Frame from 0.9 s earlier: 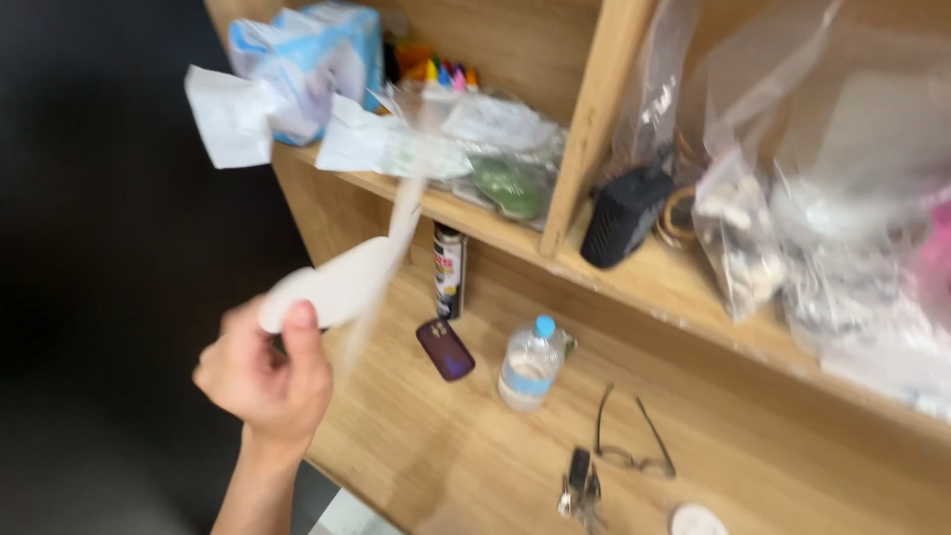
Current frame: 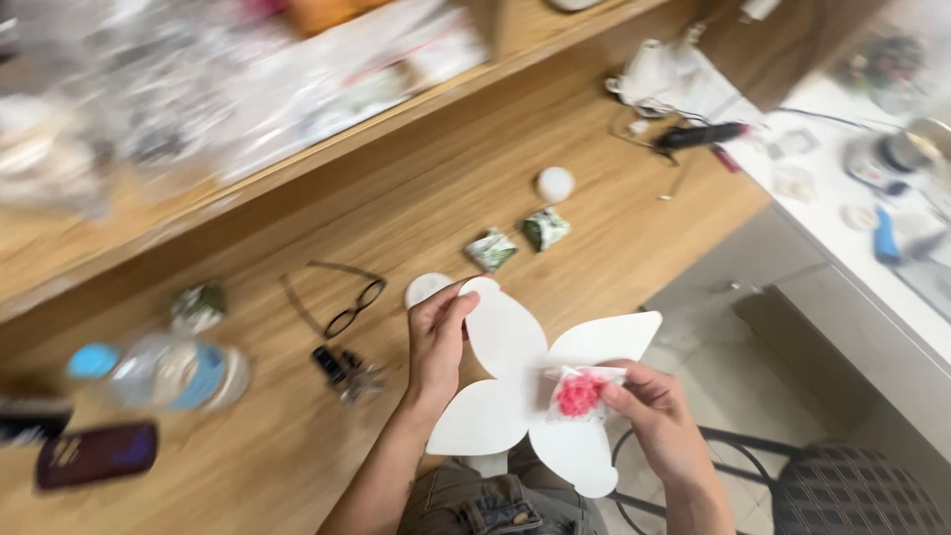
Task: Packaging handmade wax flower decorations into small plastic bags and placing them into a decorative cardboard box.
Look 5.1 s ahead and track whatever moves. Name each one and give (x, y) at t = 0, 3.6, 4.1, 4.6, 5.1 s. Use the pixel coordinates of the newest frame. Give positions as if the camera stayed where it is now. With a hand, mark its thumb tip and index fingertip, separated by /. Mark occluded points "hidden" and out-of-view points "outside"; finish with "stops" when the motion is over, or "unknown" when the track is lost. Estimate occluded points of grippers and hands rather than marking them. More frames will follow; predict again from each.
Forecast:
petal-shaped folding cardboard box, white with green leaf print: (532, 392) hidden hidden (800, 262) (739, 160)
pink wax flower in a small clear bag: (580, 394) hidden hidden (827, 247) (767, 148)
large crumpled clear plastic bag: hidden (654, 332) (761, 318) (914, 177) (699, 89)
left hand: (476, 293)/(486, 296) (629, 328)/(628, 328) (762, 368)/(759, 368) (860, 179)/(873, 169) (714, 197)/(713, 197)

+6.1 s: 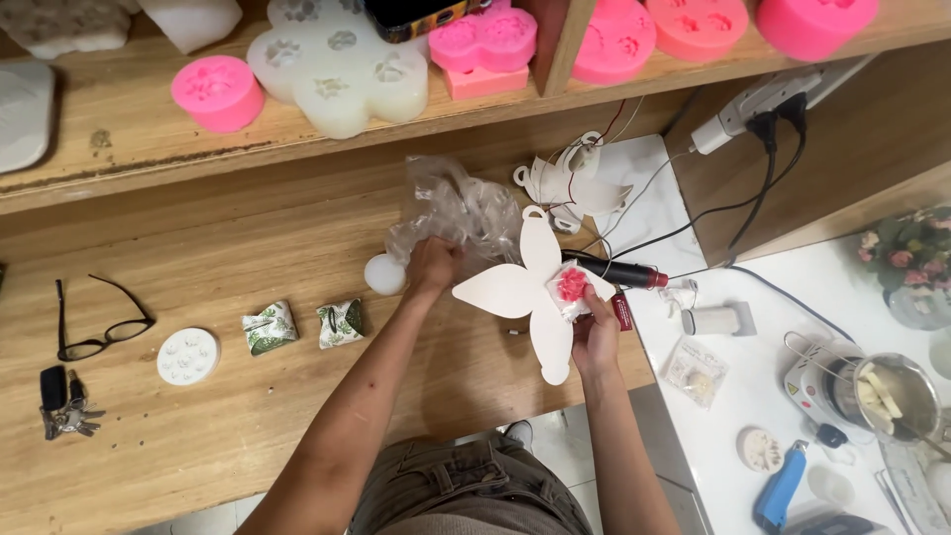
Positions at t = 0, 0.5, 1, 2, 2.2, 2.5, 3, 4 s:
petal-shaped folding cardboard box, white with green leaf print: (541, 293) (553, 282) (535, 289) (563, 274) (560, 278) (569, 277) (584, 282) (619, 322)
pink wax flower in a small clear bag: (572, 285) (581, 282) (564, 284) (589, 276) (587, 276) (597, 276) (616, 278) (651, 316)
large crumpled clear plastic bag: (458, 220) (443, 223) (437, 209) (473, 187) (473, 187) (473, 187) (473, 187) (481, 198)
left hand: (454, 251)/(461, 244) (427, 255)/(420, 230) (450, 239)/(455, 227) (483, 265)/(490, 259) (486, 266)/(487, 257) (484, 266)/(481, 257) (485, 267)/(490, 262) (464, 222)/(470, 222)
right hand: (592, 286)/(579, 279) (598, 288)/(582, 279) (588, 286)/(577, 277) (609, 282)/(598, 274) (607, 284)/(591, 277) (618, 283)/(610, 278) (640, 286)/(629, 286) (675, 328)/(670, 326)

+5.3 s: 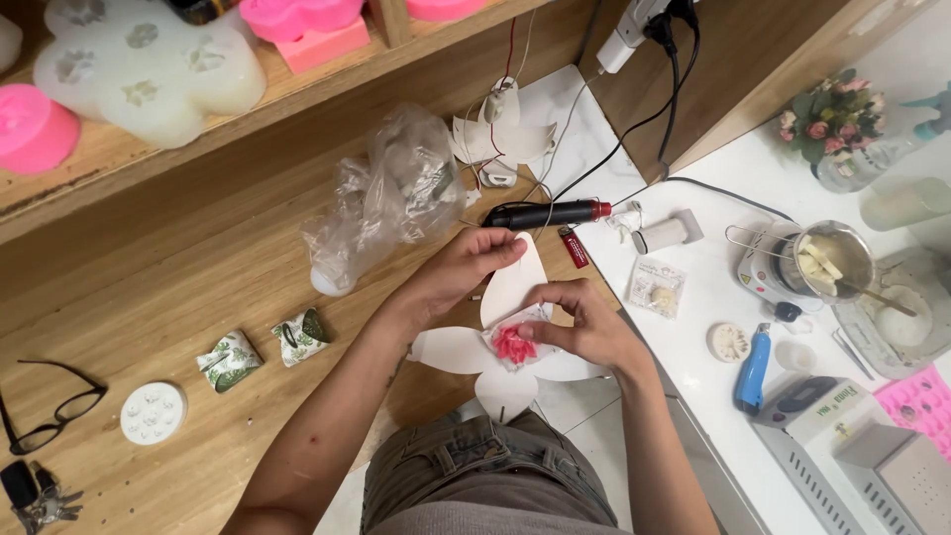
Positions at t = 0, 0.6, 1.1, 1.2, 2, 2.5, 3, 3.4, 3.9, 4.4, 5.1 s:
petal-shaped folding cardboard box, white with green leaf print: (508, 348) (509, 368) (513, 365) (515, 368) (548, 382) (547, 382) (548, 382) (535, 262) (568, 211) (572, 213) (635, 244)
pink wax flower in a small clear bag: (514, 343) (516, 355) (516, 356) (519, 359) (551, 365) (549, 363) (545, 361) (567, 246) (607, 215) (605, 221) (664, 261)
large crumpled clear plastic bag: (386, 196) (386, 196) (386, 196) (386, 196) (393, 222) (377, 226) (372, 218) (340, 201) (340, 201) (340, 201) (356, 194)
left hand: (523, 243)/(526, 253) (492, 274)/(516, 243) (507, 277)/(511, 271) (506, 278)/(511, 269) (409, 215)/(416, 213) (339, 236)/(343, 232) (343, 230)/(355, 210) (427, 237)/(419, 219) (538, 324)/(530, 302) (549, 321)/(554, 294) (321, 198)/(329, 193)
right hand: (521, 332)/(518, 318) (523, 342)/(515, 326) (521, 348)/(511, 330) (523, 350)/(513, 334) (553, 353)/(547, 344) (552, 352)/(549, 341) (545, 349)/(545, 341) (586, 250)/(576, 244) (634, 225)/(619, 219) (628, 231)/(608, 222) (684, 271)/(666, 255)

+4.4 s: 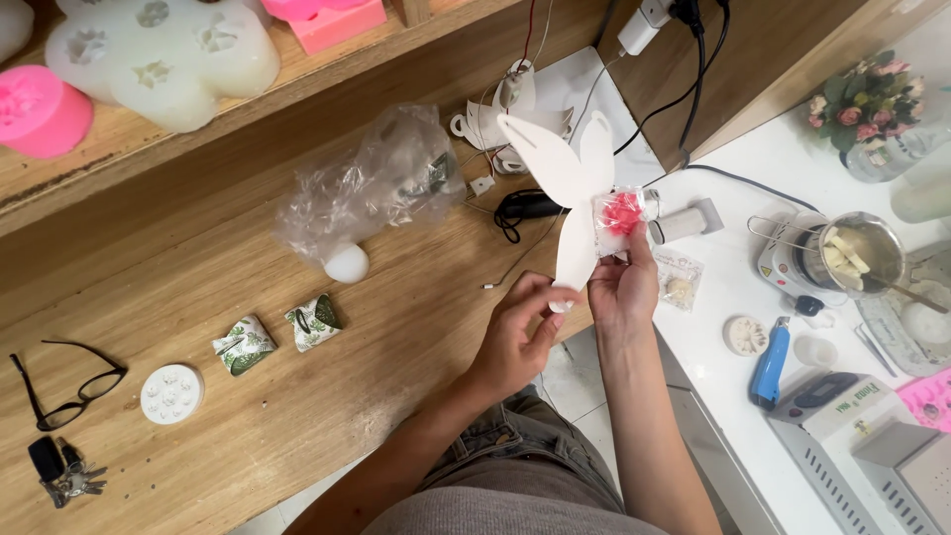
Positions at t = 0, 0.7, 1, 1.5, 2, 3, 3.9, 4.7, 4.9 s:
petal-shaped folding cardboard box, white with green leaf print: (588, 205) (651, 238) (644, 248) (636, 263) (584, 271) (567, 278) (479, 329) stops
pink wax flower in a small clear bag: (621, 214) (680, 256) (673, 261) (679, 264) (620, 264) (589, 306) (481, 322) (466, 333) hidden
large crumpled clear plastic bag: (371, 181) (371, 184) (383, 218) (383, 210) (376, 204) stops
left hand: (563, 314)/(569, 287) (335, 188)/(343, 184) (386, 226)/(388, 225) (363, 212)/(368, 202) (383, 217)/(386, 200) (524, 295)/(547, 272) (476, 323)/(475, 311) (464, 338)/(444, 298) (478, 337)/(472, 309)
right hand: (645, 224)/(624, 215) (701, 265)/(682, 249) (698, 272)/(681, 258) (713, 276)/(698, 263) (652, 269)/(638, 263) (618, 305)/(608, 297) (547, 337)/(562, 318) (518, 342)/(511, 327) (527, 309)/(530, 296)

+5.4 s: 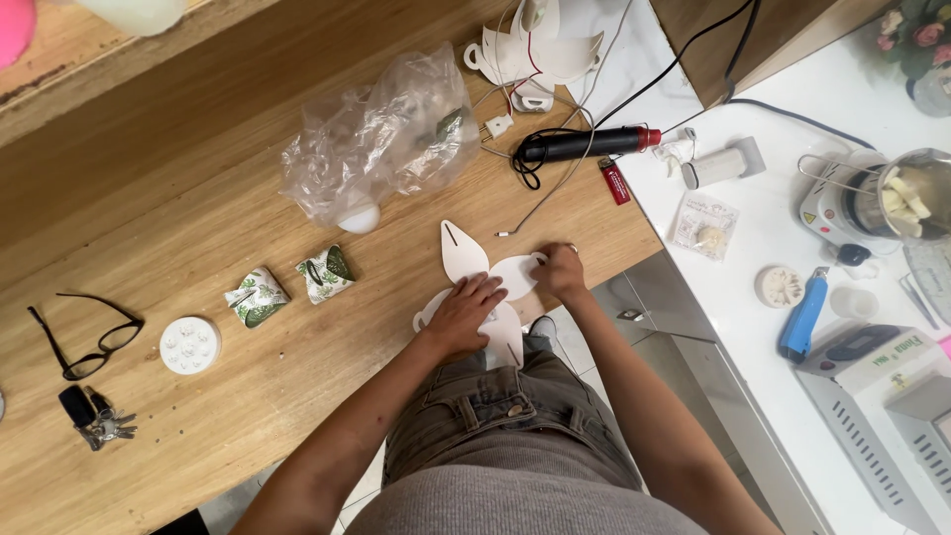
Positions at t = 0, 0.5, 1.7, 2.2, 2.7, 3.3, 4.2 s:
petal-shaped folding cardboard box, white with green leaf print: (484, 293) (483, 291) (487, 294) (490, 303) (485, 314) (489, 315) (496, 306)
left hand: (482, 335)/(500, 290) (480, 338)/(517, 279) (493, 347)/(519, 273) (437, 342)/(419, 330) (427, 338)/(424, 332) (466, 316)/(467, 308) (452, 314)/(453, 303)
right hand: (533, 273)/(536, 260) (538, 265)/(539, 265) (531, 266)/(533, 270) (485, 327)/(473, 288) (485, 346)/(471, 306) (494, 342)/(477, 306) (544, 279)/(567, 259)

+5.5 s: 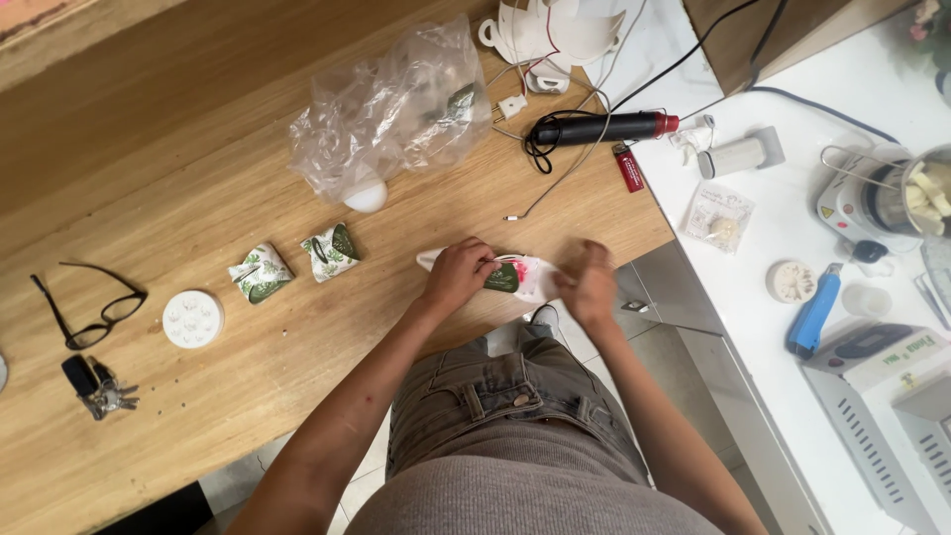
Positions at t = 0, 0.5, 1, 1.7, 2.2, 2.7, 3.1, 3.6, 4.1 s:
petal-shaped folding cardboard box, white with green leaf print: (502, 276) (524, 275) (527, 276) (519, 278) (516, 288) (512, 285) (516, 260) stops
left hand: (499, 267)/(488, 265) (512, 273)/(502, 267) (513, 278)/(508, 275) (513, 277)/(511, 275) (500, 281)/(511, 281) (504, 278)/(502, 274) (513, 254)/(513, 256) (507, 246)/(526, 245) (517, 256)/(511, 260)
right hand: (550, 279)/(575, 246) (573, 284)/(605, 264) (575, 273)/(602, 268) (544, 282)/(537, 265) (528, 288)/(529, 271) (529, 287)/(526, 270) (537, 266)/(537, 249) stops

